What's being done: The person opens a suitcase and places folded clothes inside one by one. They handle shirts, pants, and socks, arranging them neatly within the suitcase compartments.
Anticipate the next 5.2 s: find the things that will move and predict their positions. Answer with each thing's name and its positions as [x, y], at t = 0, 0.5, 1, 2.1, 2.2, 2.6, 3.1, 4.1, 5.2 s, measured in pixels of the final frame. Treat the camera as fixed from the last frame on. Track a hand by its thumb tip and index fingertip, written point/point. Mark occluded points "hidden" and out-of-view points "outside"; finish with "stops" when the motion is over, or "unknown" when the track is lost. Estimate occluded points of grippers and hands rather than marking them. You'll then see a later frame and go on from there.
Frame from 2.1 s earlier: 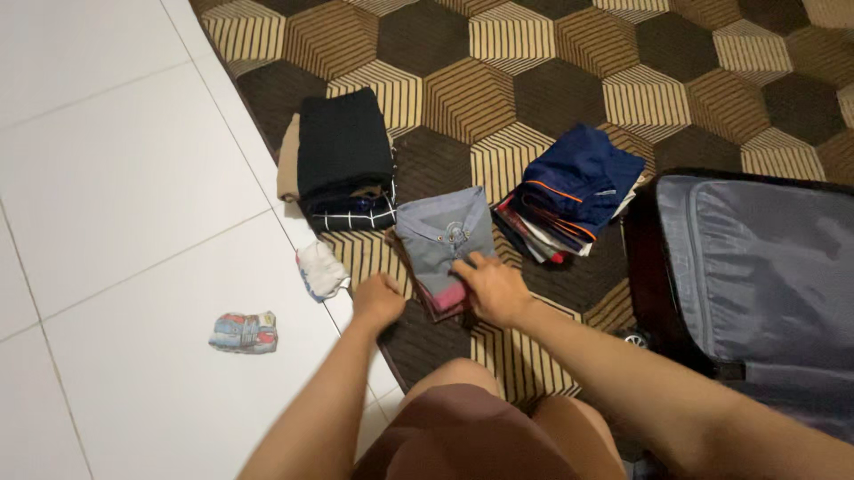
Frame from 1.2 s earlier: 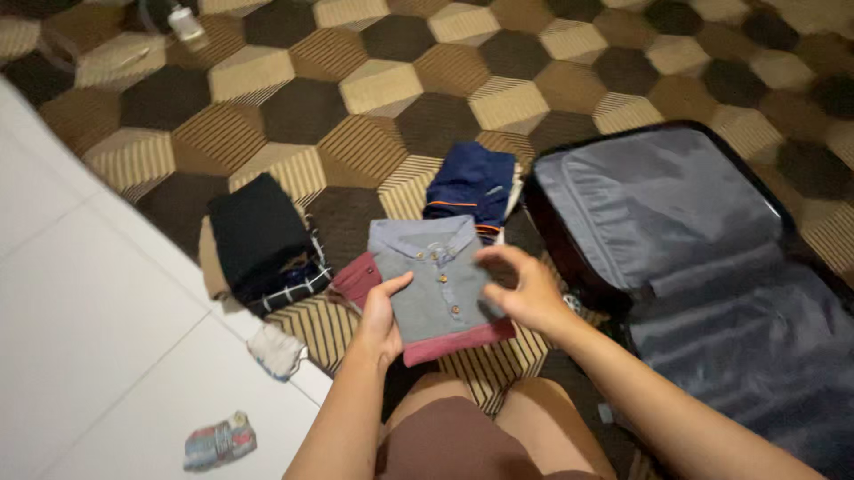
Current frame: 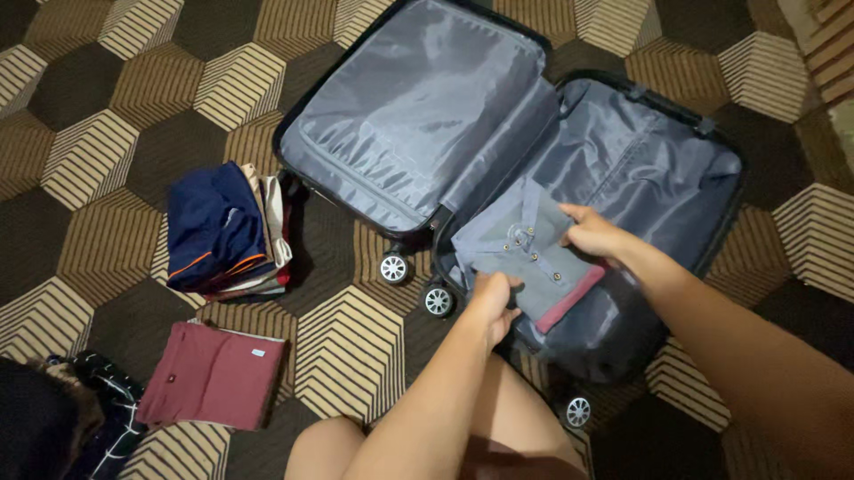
gray polo shirt with pink band: [528, 259] [514, 255] [509, 264] [505, 252] [505, 252] [505, 252] [505, 252] hidden hidden
folded maroon shirt: [213, 376] [213, 376] [213, 376] [212, 373] [217, 370] [178, 372] [302, 294] [526, 254] [502, 246]
left hand: [519, 280]/[510, 263] [528, 269]/[530, 268] [460, 280]/[465, 264] [243, 405]/[255, 401] [237, 404]/[254, 402] [141, 405]/[193, 363] [242, 299]/[263, 279] [480, 243]/[467, 231] [464, 270]/[464, 258]
right hand: [563, 242]/[547, 216] [542, 233]/[525, 215] [538, 239]/[533, 218] [264, 362]/[270, 362] [264, 358]/[277, 358] [202, 348]/[204, 344] [353, 285]/[335, 267] [558, 265]/[557, 248] [510, 290]/[527, 233]

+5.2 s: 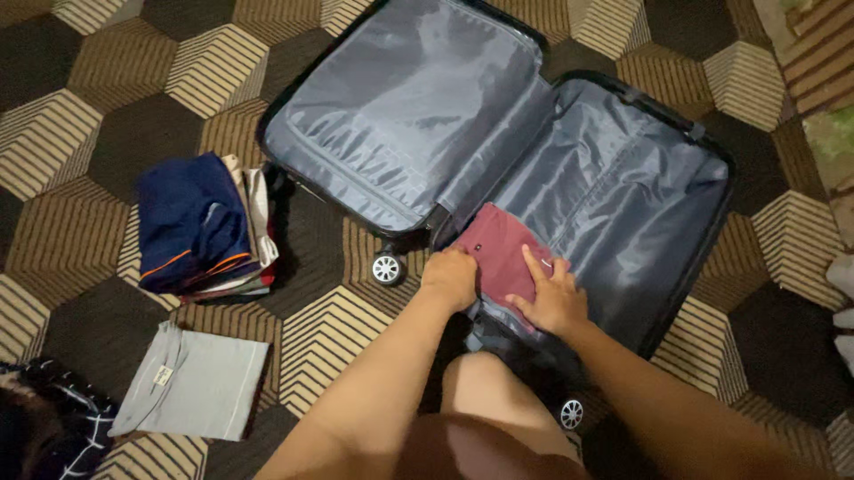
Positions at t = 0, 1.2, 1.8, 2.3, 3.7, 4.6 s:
folded maroon shirt: [504, 260] [540, 314] stops
light gray T-shirt: [194, 383] [208, 382] [204, 381] [253, 352] [527, 257] [527, 245]
left hand: [463, 282]/[463, 269] [242, 410]/[245, 414] [231, 410]/[218, 444] [261, 381]/[265, 372] [482, 259]/[468, 228] [497, 275]/[504, 218]
right hand: [508, 302]/[526, 245] [250, 400]/[239, 376] [235, 396]/[258, 390] [243, 355]/[243, 353] [565, 269]/[561, 253] [503, 285]/[515, 224]

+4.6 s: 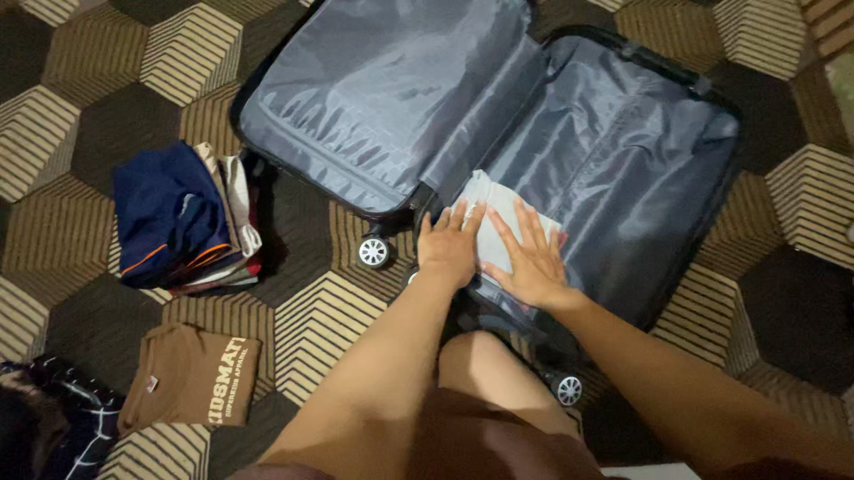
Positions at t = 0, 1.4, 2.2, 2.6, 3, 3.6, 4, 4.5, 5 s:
light gray T-shirt: [504, 229] [419, 283] [419, 283] [419, 283] [419, 283] hidden hidden hidden [528, 283]
brown printed T-shirt: [194, 379] [184, 392] [220, 369] [406, 281] [499, 239] [495, 242] [504, 238] [510, 243] [511, 227]
left hand: [476, 261]/[481, 202] [210, 414]/[216, 409] [206, 396]/[220, 371] [397, 306]/[404, 278] [470, 249]/[464, 235] [490, 249]/[488, 251] [478, 250]/[457, 215] [473, 272]/[477, 227] [476, 234]/[499, 247]
right hand: [482, 270]/[490, 208] [217, 418]/[187, 393] [251, 328]/[263, 321] [414, 261]/[417, 242] [513, 220]/[494, 202] [498, 218]/[485, 194] [557, 241]/[561, 245] [533, 260]/[537, 276] [542, 232]/[527, 214]

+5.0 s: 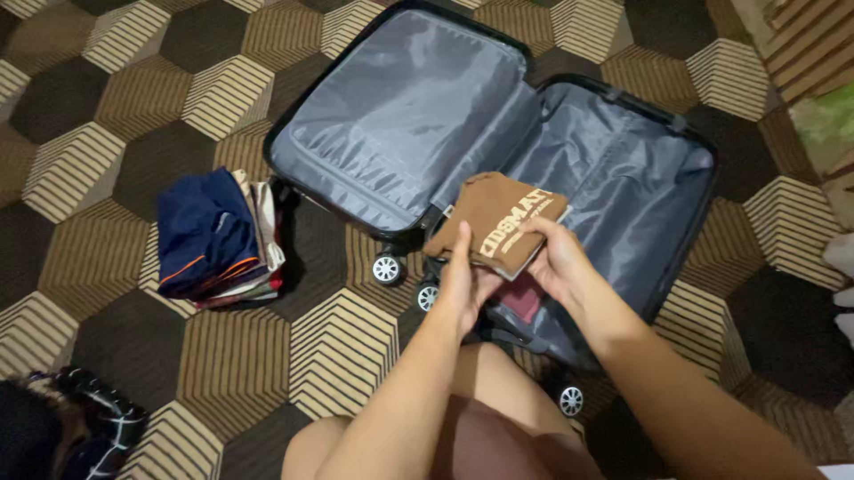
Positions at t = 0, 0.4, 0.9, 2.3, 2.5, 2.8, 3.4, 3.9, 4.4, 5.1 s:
brown printed T-shirt: [499, 221] [508, 244] [575, 231] [500, 237] stops
folded black garment: [27, 429] [27, 429] [27, 429] [27, 429] [27, 429] [27, 429] [27, 429] [27, 429] [27, 429] outside
left hand: [468, 228]/[490, 243] [507, 232]/[474, 197] [522, 230]/[501, 221] [507, 259]/[504, 205] [503, 269]/[495, 210] [499, 279]/[495, 228] [441, 320]/[429, 273] [272, 420]/[236, 396] [124, 459]/[115, 468] outside
right hand: [527, 227]/[514, 214] [565, 248]/[615, 194] [586, 217]/[580, 195] [503, 253]/[534, 208] [497, 266]/[525, 221] [501, 224]/[522, 207] [489, 246]/[501, 208] [373, 287]/[379, 251] [187, 440]/[170, 406] [172, 437]/[165, 410]

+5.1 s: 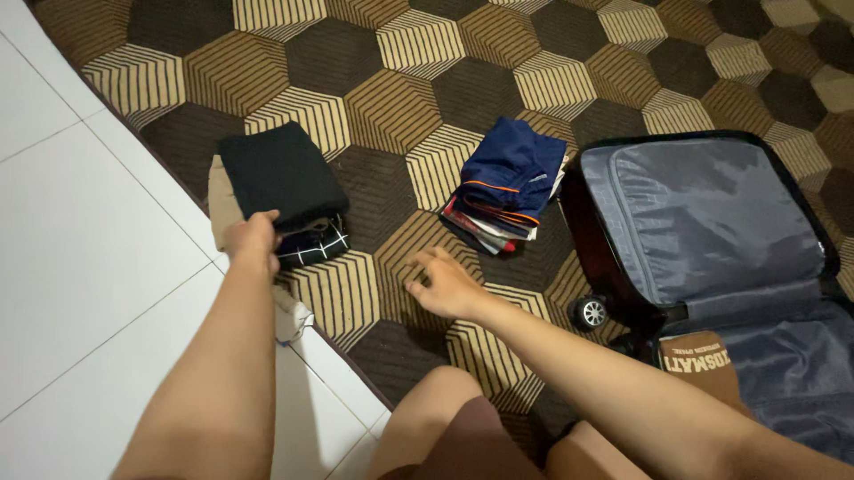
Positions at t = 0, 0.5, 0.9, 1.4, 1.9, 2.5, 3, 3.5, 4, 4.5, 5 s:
folded black garment: [282, 175] [405, 252] [482, 274] [416, 267] stops
khaki pants: [222, 200] [222, 200] [222, 200] [222, 200] [283, 172] [553, 245] [787, 368] outside [815, 401] [836, 405] outside
left hand: [276, 212]/[274, 219] [432, 283]/[431, 270] [477, 298]/[479, 319] [256, 225]/[235, 244] [248, 193]/[237, 195] [503, 267]/[506, 244] [692, 358]/[680, 355] [763, 444]/[773, 437] [747, 445]/[759, 431] [726, 447]/[736, 434] [835, 352]/[838, 363]
right hand: [411, 287]/[413, 262] [472, 240]/[428, 262] [504, 274]/[495, 267] [491, 299]/[494, 297] [462, 272]/[469, 261] [566, 231]/[531, 222] [771, 365]/[741, 344] outside [797, 424]/[815, 410] [815, 425]/[840, 406] [804, 440]/[843, 393]

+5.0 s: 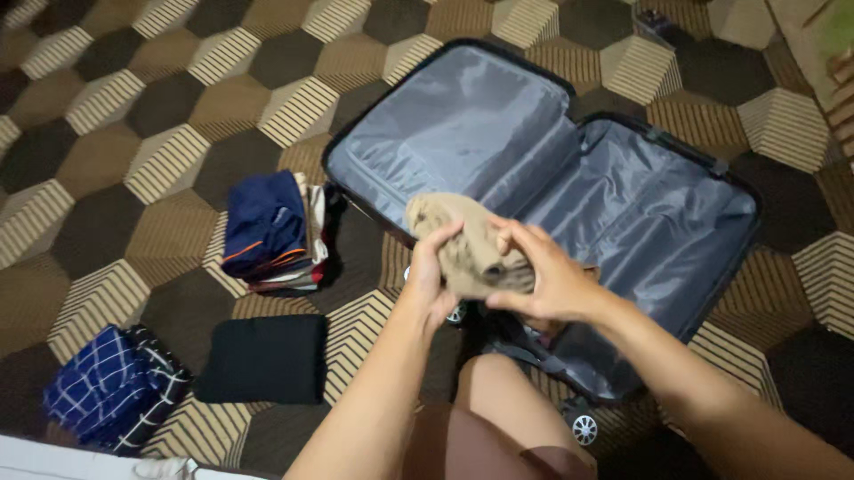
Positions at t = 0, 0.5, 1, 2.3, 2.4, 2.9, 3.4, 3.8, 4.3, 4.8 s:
khaki pants: [467, 243] [476, 245] [474, 274] [482, 262] [490, 262] [478, 268] [476, 263] [480, 272] [504, 248] [577, 197]
left hand: [455, 217]/[483, 214] [414, 267]/[438, 261] [414, 296]/[419, 298] [400, 301]/[417, 292] [399, 298]/[417, 284] [447, 279]/[446, 283] [453, 271]/[453, 278] [443, 234]/[466, 231] [483, 220]/[503, 213] [542, 185]/[521, 176]
right hand: [500, 290]/[496, 234] [550, 222]/[545, 226] [461, 299]/[482, 257] [440, 315]/[451, 265] [452, 289]/[483, 255] [465, 276]/[493, 266] [475, 280]/[481, 249] [496, 246]/[472, 258] [560, 244]/[527, 247] [606, 205]/[594, 202]

